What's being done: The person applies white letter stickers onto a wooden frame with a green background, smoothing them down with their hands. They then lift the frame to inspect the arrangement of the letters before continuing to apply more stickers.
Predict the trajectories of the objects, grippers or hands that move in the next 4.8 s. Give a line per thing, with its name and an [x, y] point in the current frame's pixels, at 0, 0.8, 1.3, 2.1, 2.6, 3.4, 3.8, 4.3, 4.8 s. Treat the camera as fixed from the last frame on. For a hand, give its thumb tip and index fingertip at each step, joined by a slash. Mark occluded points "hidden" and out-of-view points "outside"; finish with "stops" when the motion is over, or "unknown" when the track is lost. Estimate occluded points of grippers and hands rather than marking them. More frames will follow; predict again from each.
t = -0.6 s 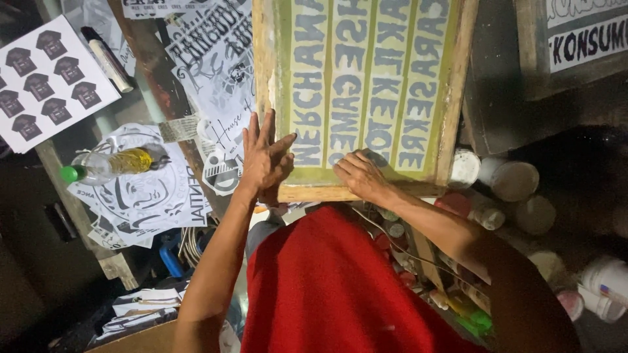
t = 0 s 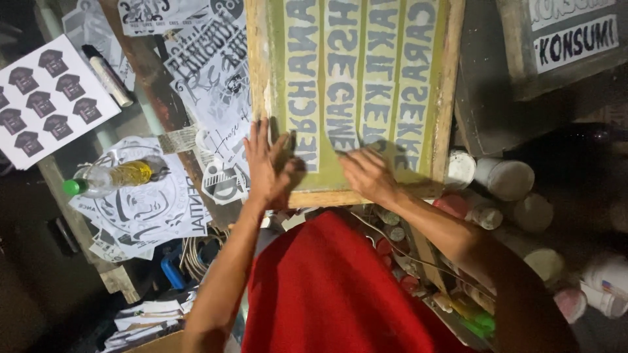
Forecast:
white KETOS lettered strip: [376, 124] [376, 124] [376, 124] [376, 124] [376, 124] [376, 124] [376, 124] [421, 159] [377, 133]
left hand: [295, 158]/[293, 137] [328, 176]/[324, 165] [326, 178]/[320, 172] [325, 176]/[320, 173] [333, 181]/[336, 169] [328, 191]/[327, 172] [318, 188]/[315, 187] [403, 192]/[381, 138] [363, 178]/[361, 173]
right hand: [346, 161]/[338, 160] [353, 88]/[347, 82] [343, 85]/[345, 78] [345, 83]/[347, 74] [371, 179]/[368, 177] [369, 175]/[365, 173] [370, 177]/[364, 173] [461, 156]/[447, 143] [387, 91]/[384, 85]

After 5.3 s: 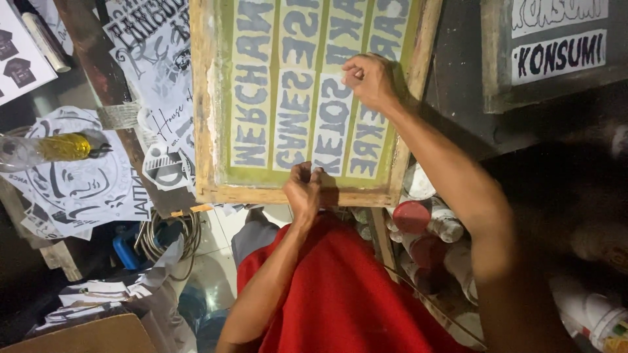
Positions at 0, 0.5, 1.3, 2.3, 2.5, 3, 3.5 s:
white SEKRE lettered strip: [369, 130] [369, 130] [369, 130] [369, 130] [387, 118] [404, 144] [371, 128]
left hand: [319, 168]/[313, 166] [316, 168]/[312, 170] [319, 192]/[320, 168] [317, 185]/[315, 177] [357, 183]/[348, 160] [376, 185]/[380, 176] [354, 173]/[350, 169]
right hand: [346, 77]/[344, 70] [344, 77]/[344, 69] [356, 176]/[357, 180] [370, 179]/[363, 174] [403, 170]/[395, 167] [436, 106]/[439, 101] [387, 83]/[384, 77]

